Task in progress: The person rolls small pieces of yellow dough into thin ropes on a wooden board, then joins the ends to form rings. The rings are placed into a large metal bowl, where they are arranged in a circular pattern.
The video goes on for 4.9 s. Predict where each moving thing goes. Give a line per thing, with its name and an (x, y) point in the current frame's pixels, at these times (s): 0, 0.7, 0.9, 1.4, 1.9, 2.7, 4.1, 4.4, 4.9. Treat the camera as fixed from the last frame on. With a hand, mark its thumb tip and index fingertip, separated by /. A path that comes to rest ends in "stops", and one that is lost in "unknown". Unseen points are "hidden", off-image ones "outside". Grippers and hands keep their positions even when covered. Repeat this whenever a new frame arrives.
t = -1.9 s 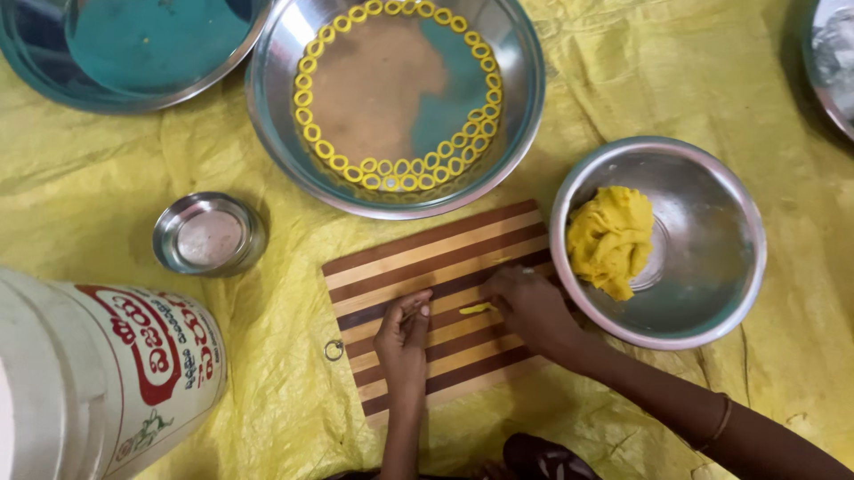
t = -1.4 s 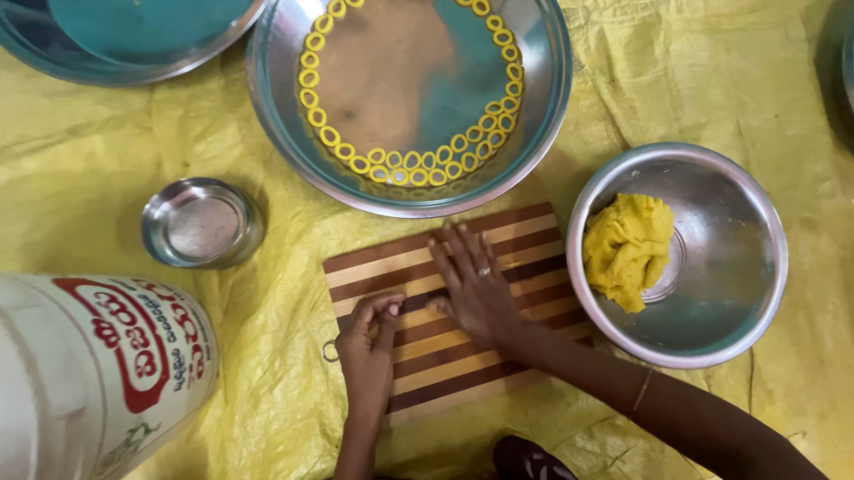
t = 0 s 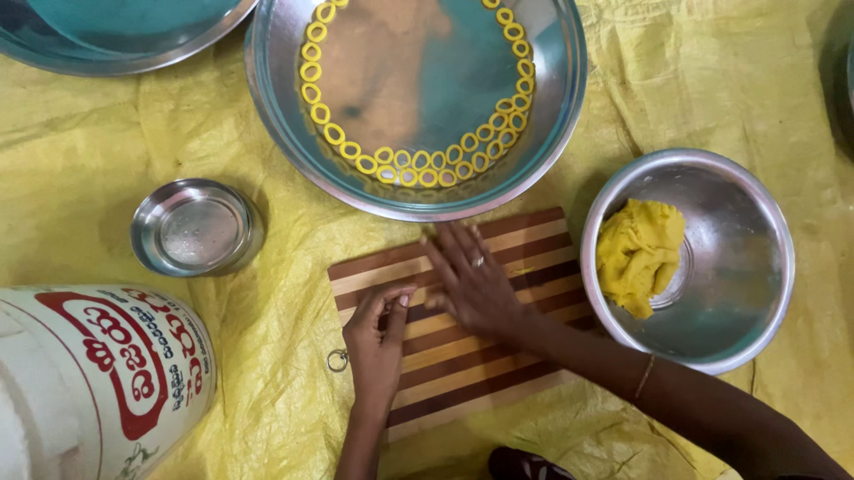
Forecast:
yellow dough piece (rope shaped into a ring): hidden hidden hidden hidden (494, 301) (494, 315) (491, 296) (489, 320) (492, 315)
right hand: (425, 299)/(428, 238) (420, 358)/(412, 299) (427, 293)/(433, 237) (432, 279)/(434, 228) (471, 349)/(486, 282) (452, 387)/(462, 319) (463, 345)/(480, 280) (448, 411)/(459, 337) (461, 401)/(475, 330)

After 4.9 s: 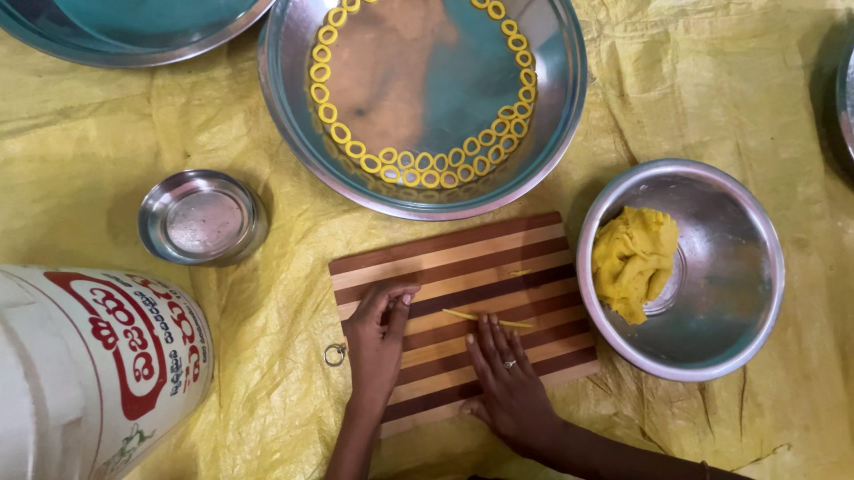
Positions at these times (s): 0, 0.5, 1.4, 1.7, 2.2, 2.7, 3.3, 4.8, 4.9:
yellow dough piece (rope shaped into a ring): (488, 320) (488, 312) (485, 294) (487, 297) (480, 303) (473, 308) (466, 375) (447, 322) (448, 319)
right hand: (455, 405)/(471, 334) (466, 398)/(486, 328) (491, 273)/(500, 231) (470, 230)/(494, 195) (467, 343)/(485, 284) (456, 249)/(477, 201) (454, 384)/(464, 325) (412, 290)/(408, 237) (414, 329)/(409, 274)

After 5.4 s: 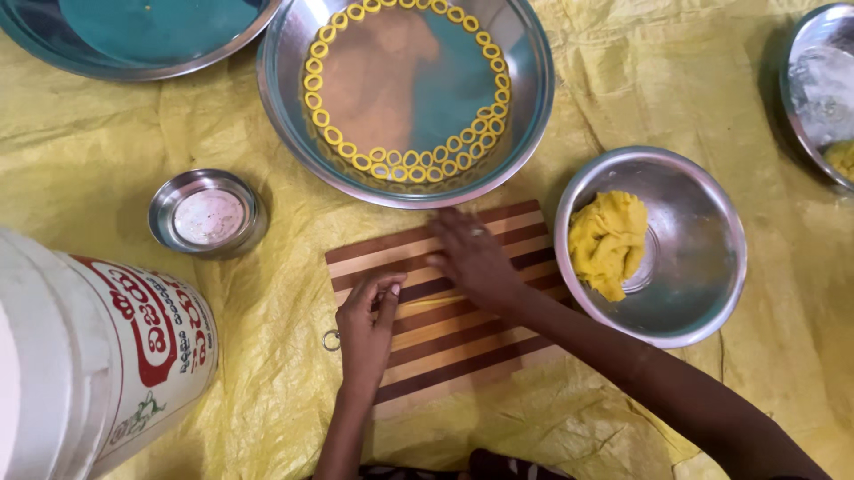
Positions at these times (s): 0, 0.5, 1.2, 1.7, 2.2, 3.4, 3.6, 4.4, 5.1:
yellow dough piece (rope shaped into a ring): (447, 301) (445, 282) (455, 272) (448, 287) (456, 287) (462, 283) (449, 293) (440, 291) (453, 298)
left hand: (396, 288)/(402, 275) (404, 292)/(410, 280) (442, 297)/(442, 289) (437, 287)/(442, 277) (446, 290)/(452, 283) (450, 302)/(451, 297) (438, 292)/(448, 291) (437, 295)/(440, 293) (446, 304)/(448, 291)
right hand: (431, 262)/(432, 223) (473, 281)/(478, 273) (477, 259)/(473, 250) (475, 293)/(466, 286) (474, 285)/(465, 280) (488, 276)/(472, 272) (494, 270)/(485, 264) (491, 308)/(477, 295) (463, 307)/(461, 288)

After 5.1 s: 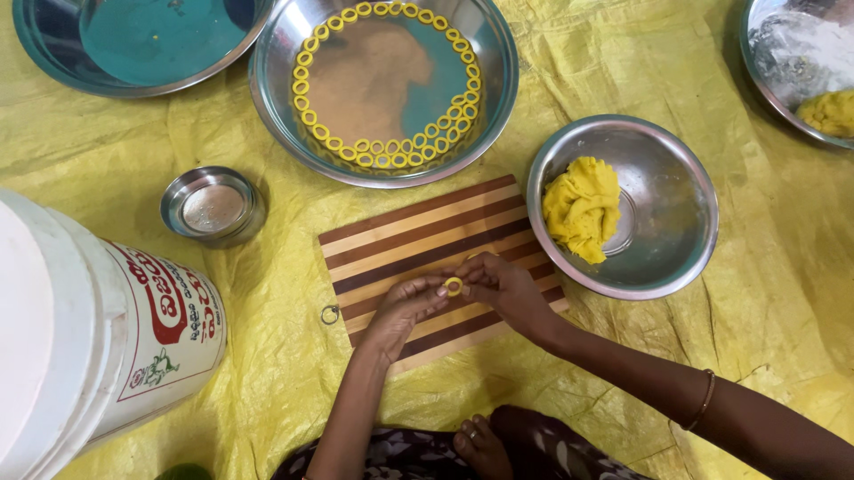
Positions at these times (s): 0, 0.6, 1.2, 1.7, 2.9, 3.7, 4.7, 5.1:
yellow dough piece (rope shaped into a ring): (452, 285) (451, 289) (441, 289) (441, 291) (368, 145) (363, 157) (352, 138) (352, 138)
short yellow dough strand shaped into a ring: (474, 256) (474, 256) (474, 256) (474, 256) (474, 256) (474, 256) (474, 256) (483, 275)
left hand: (446, 292)/(449, 281) (446, 289)/(450, 289) (439, 298)/(442, 291) (431, 304)/(432, 299) (437, 298)/(432, 293) (439, 299)/(435, 294) (434, 293)/(431, 287) (429, 283)/(425, 279)
right hand: (461, 292)/(459, 275) (461, 293)/(458, 281) (455, 300)/(453, 282) (455, 304)/(454, 288) (387, 153)/(378, 145) (392, 165)/(368, 160) (415, 168)/(399, 154) (506, 286)/(494, 271)

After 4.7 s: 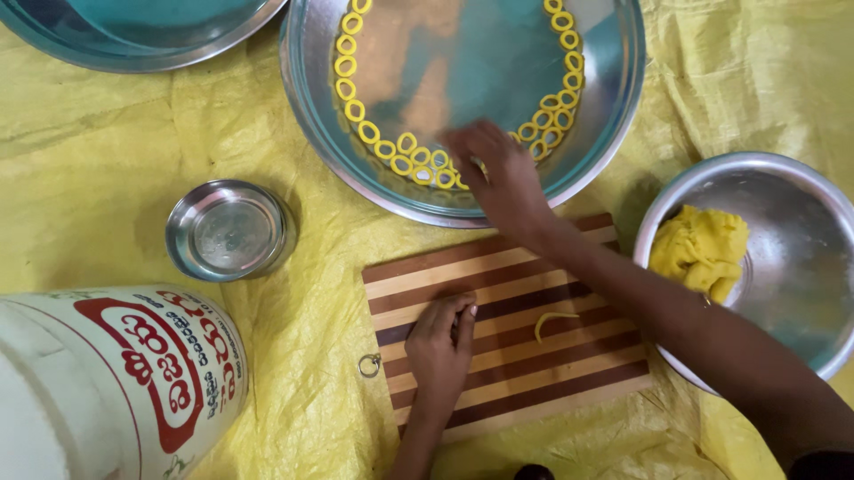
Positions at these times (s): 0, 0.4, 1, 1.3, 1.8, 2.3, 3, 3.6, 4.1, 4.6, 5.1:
short yellow dough strand shaped into a ring: (548, 319) (537, 309) (524, 307) (516, 315) (516, 302) (509, 306) (516, 312) (503, 310) (511, 318) (508, 325) (508, 331)
left hand: (470, 305)/(468, 299) (465, 292)/(461, 286) (481, 302)/(490, 277) (498, 309)/(511, 297) (502, 316)/(505, 304) (497, 308)/(500, 296) (504, 316)/(510, 305) (494, 306)/(499, 301) (499, 315)/(502, 306) (499, 318)/(499, 312) (491, 322)/(498, 314)
right hand: (466, 161)/(449, 144) (553, 307)/(541, 289) (536, 308)/(541, 299) (535, 303)/(540, 294) (540, 294)/(536, 283) (526, 322)/(518, 309) (522, 312)/(525, 297) (550, 300)/(536, 292) (515, 319)/(503, 297) (511, 329)/(504, 301) (507, 333)/(499, 304)

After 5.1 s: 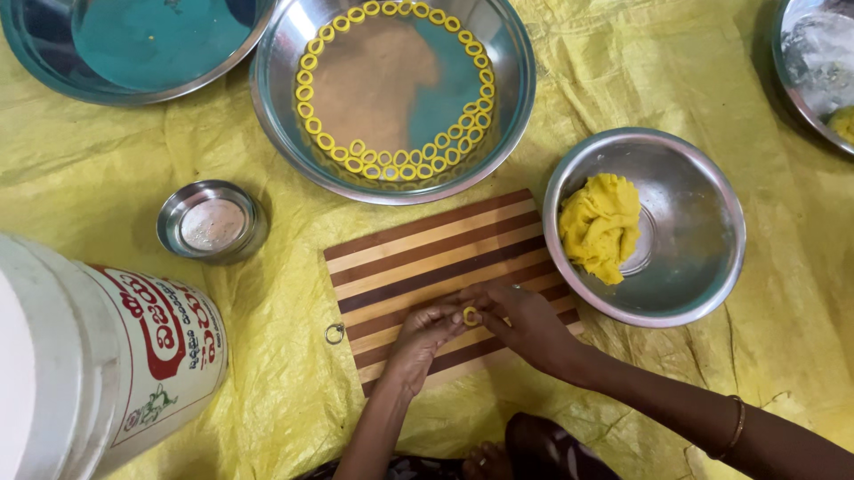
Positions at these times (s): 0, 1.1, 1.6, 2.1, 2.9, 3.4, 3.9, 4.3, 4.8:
short yellow dough strand shaped into a ring: (471, 316) (455, 300) (446, 296) (370, 137) (350, 139) stops
left hand: (462, 318)/(469, 312) (454, 316)/(452, 296) (454, 321)/(445, 300) (433, 306)/(433, 291) (436, 305)/(438, 291) (436, 302)/(439, 287) (432, 297)/(434, 283) (400, 294)/(404, 282) (353, 293)/(356, 281)
right hand: (473, 321)/(465, 296) (471, 316)/(463, 298) (467, 318)/(459, 300) (397, 163)/(396, 153) (379, 157)/(363, 145) (387, 164)/(364, 145) (441, 200)/(425, 179) (614, 226)/(608, 208) (597, 239)/(602, 214)

